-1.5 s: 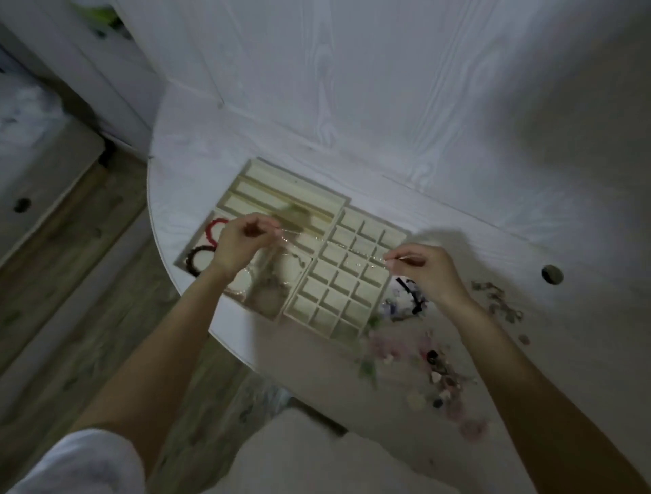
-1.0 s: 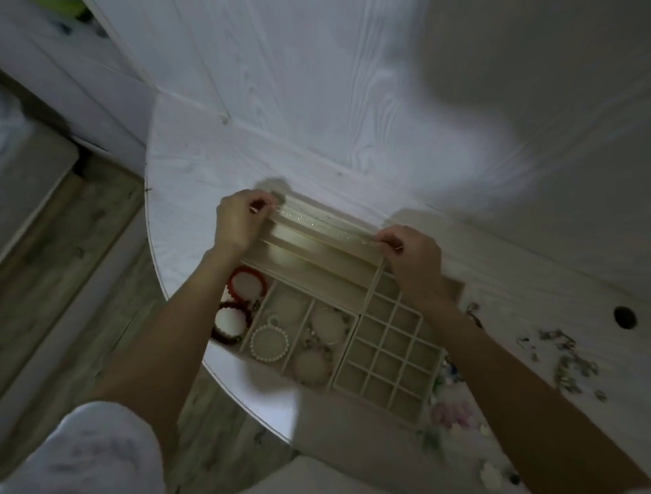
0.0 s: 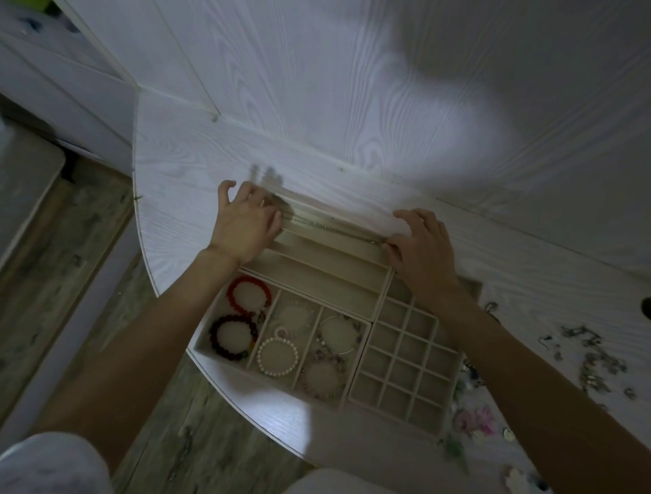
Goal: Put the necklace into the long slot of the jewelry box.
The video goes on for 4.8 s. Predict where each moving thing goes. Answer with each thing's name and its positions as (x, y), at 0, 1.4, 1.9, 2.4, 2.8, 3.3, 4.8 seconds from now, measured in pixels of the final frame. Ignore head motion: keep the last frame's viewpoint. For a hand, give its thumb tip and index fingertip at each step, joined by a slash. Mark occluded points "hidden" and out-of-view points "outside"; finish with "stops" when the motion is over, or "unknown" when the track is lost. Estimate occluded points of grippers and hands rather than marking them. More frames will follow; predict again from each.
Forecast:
dark chain pendant necklace: hidden hidden hidden hidden (595, 415) (598, 413) (621, 445)
left hand: (276, 209)/(269, 220) (266, 209)/(270, 212) (277, 199)/(275, 210) (480, 378)/(477, 371) (579, 413)/(580, 394) (576, 408)/(563, 399) (525, 430)/(545, 428)
right hand: (389, 246)/(393, 250) (400, 254)/(396, 253) (389, 238)/(391, 239) (544, 400)/(534, 394) (614, 438)/(617, 419) (619, 416)/(623, 422) outside

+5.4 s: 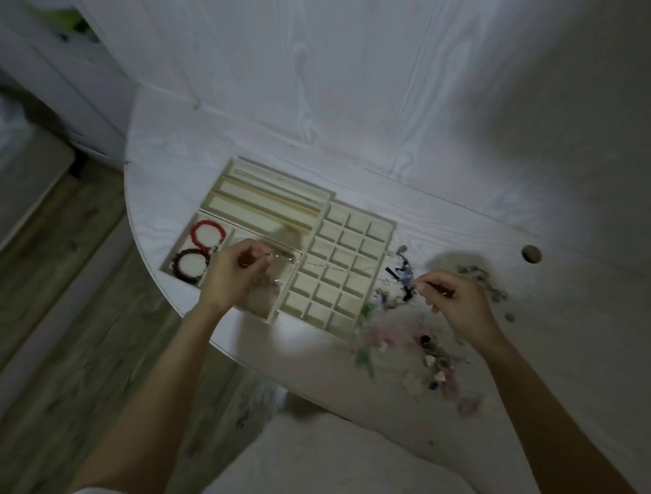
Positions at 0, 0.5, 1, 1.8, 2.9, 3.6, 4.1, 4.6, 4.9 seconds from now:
dark chain pendant necklace: (341, 272) (271, 192) (263, 203) (262, 202) (265, 199) (266, 202) stops
left hand: (270, 261)/(271, 255) (220, 180)/(220, 176) (216, 180)/(220, 178) (214, 192)/(221, 193) (219, 179)/(216, 189) (225, 187)/(224, 188) (225, 186)/(225, 188) (224, 189)/(226, 188) (214, 175)/(218, 176)
right hand: (420, 284)/(415, 285) (330, 205)/(330, 210) (312, 215)/(309, 213) (297, 221)/(308, 229) (299, 218)/(312, 224) (299, 213)/(310, 224) (313, 222)/(314, 220) (325, 227)/(323, 226) (318, 209)/(322, 211)

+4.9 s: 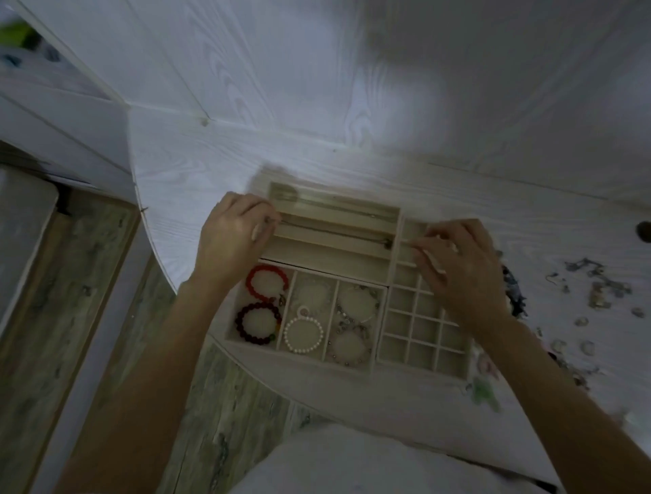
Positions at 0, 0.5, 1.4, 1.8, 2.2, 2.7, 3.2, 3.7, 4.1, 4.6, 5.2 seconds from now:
silver chain pendant necklace: hidden hidden hidden hidden (546, 298) (546, 297) (588, 295) (588, 321) (603, 324) (625, 313) (457, 320)
blue earring with black tassels: (509, 285) (509, 285) (527, 292) (550, 286) (560, 271) (547, 264) stops
left hand: (268, 217)/(273, 217) (539, 338)/(534, 330) (511, 324)/(511, 304) (502, 317)/(508, 313) (523, 313)/(514, 306) (506, 302)/(501, 301) (579, 303)/(573, 307) (585, 328)/(581, 325) (553, 320)/(564, 305) (567, 290)/(562, 286) (371, 329)/(369, 316)
right hand: (418, 242)/(420, 241) (615, 344)/(605, 334) (545, 292)/(537, 286) (581, 270)/(580, 276) (584, 257)/(579, 259) (565, 284)/(561, 285) (593, 275)/(585, 282) (586, 308)/(574, 318) (613, 339)/(615, 335) outside (533, 313)/(531, 315)

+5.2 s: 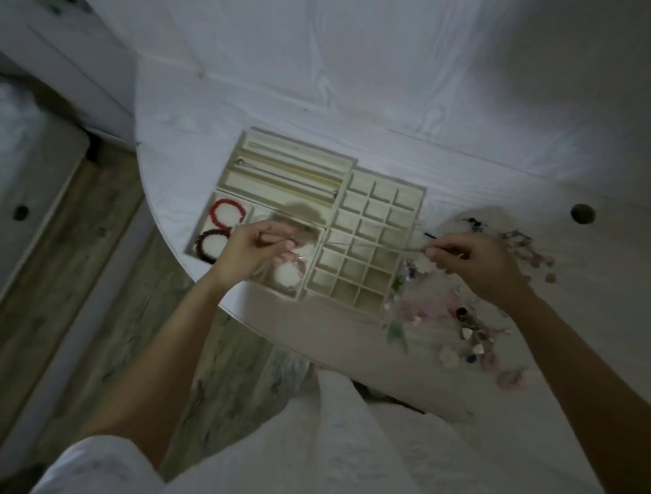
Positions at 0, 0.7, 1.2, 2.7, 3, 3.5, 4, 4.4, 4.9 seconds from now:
silver chain pendant necklace: (358, 245) (289, 177) (284, 181) stops
fine bright silver necklace: hidden hidden hidden hidden hidden hidden (479, 325) (479, 325) (493, 317)
left hand: (290, 248)/(292, 239) (236, 166)/(234, 163) (235, 165)/(236, 162) (223, 166)/(235, 167) (221, 163)/(233, 166) (236, 177)/(247, 176) (423, 307)/(421, 279) (428, 313)/(422, 297) (447, 326)/(442, 314)
right hand: (428, 251)/(423, 250) (338, 182)/(339, 183) (327, 185)/(329, 186) (326, 195)/(324, 200) (328, 194)/(325, 200) (360, 189)/(357, 186) (467, 338)/(476, 308) (499, 310)/(497, 292) (492, 298)/(489, 292)

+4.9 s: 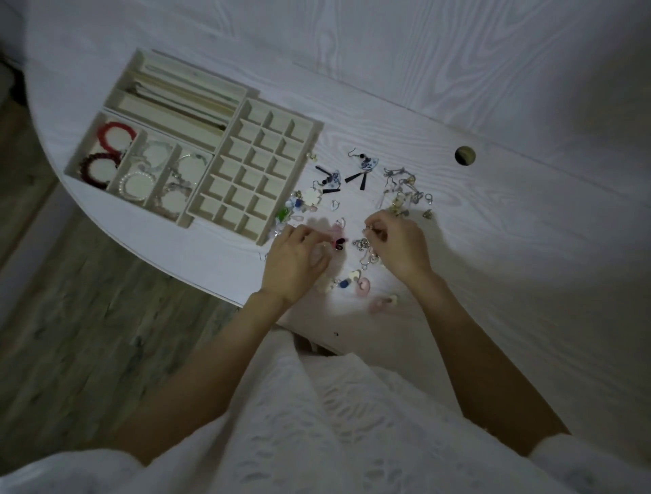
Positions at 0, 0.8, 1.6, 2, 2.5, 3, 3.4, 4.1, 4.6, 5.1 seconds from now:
fine bright silver necklace: (364, 244) (364, 238) (336, 212) (331, 231) (348, 235) (375, 214) (379, 209) (257, 178) (164, 77) (176, 66)
left hand: (324, 253)/(322, 243) (362, 234)/(357, 235) (319, 184)/(321, 189) (317, 215)/(318, 202) (317, 208)/(323, 218) (329, 183)/(337, 191) (313, 180)/(326, 184) (205, 163)/(202, 151) (117, 74)/(115, 65) (134, 52)/(134, 54)
right hand: (368, 228)/(367, 223) (370, 249)/(371, 248) (354, 225)/(347, 225) (359, 242)/(352, 234) (395, 243)/(392, 229) (427, 235)/(420, 233) (454, 220)/(445, 216) (336, 203)/(329, 199) (227, 91)/(228, 82) (226, 77)/(229, 86)

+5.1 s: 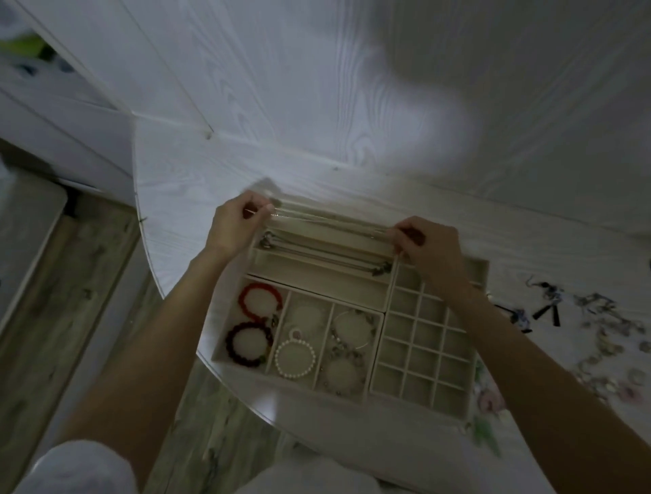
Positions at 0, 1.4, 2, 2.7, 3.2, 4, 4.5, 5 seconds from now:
fine bright silver necklace: (332, 222) (330, 236) (330, 235) (330, 235) (330, 235) (339, 238) stops
left hand: (271, 206)/(269, 208) (270, 217)/(271, 222) (277, 213)/(267, 221) (278, 224)/(278, 218) (267, 229)/(272, 225) (296, 209)/(294, 211) (557, 398)/(555, 378) (545, 401)/(550, 392)
right hand: (392, 228)/(392, 234) (392, 250)/(386, 247) (390, 237)/(391, 243) (386, 244)/(394, 243) (386, 239)/(392, 238) (409, 233)/(409, 221) (606, 409)/(606, 391) (636, 404)/(639, 377)

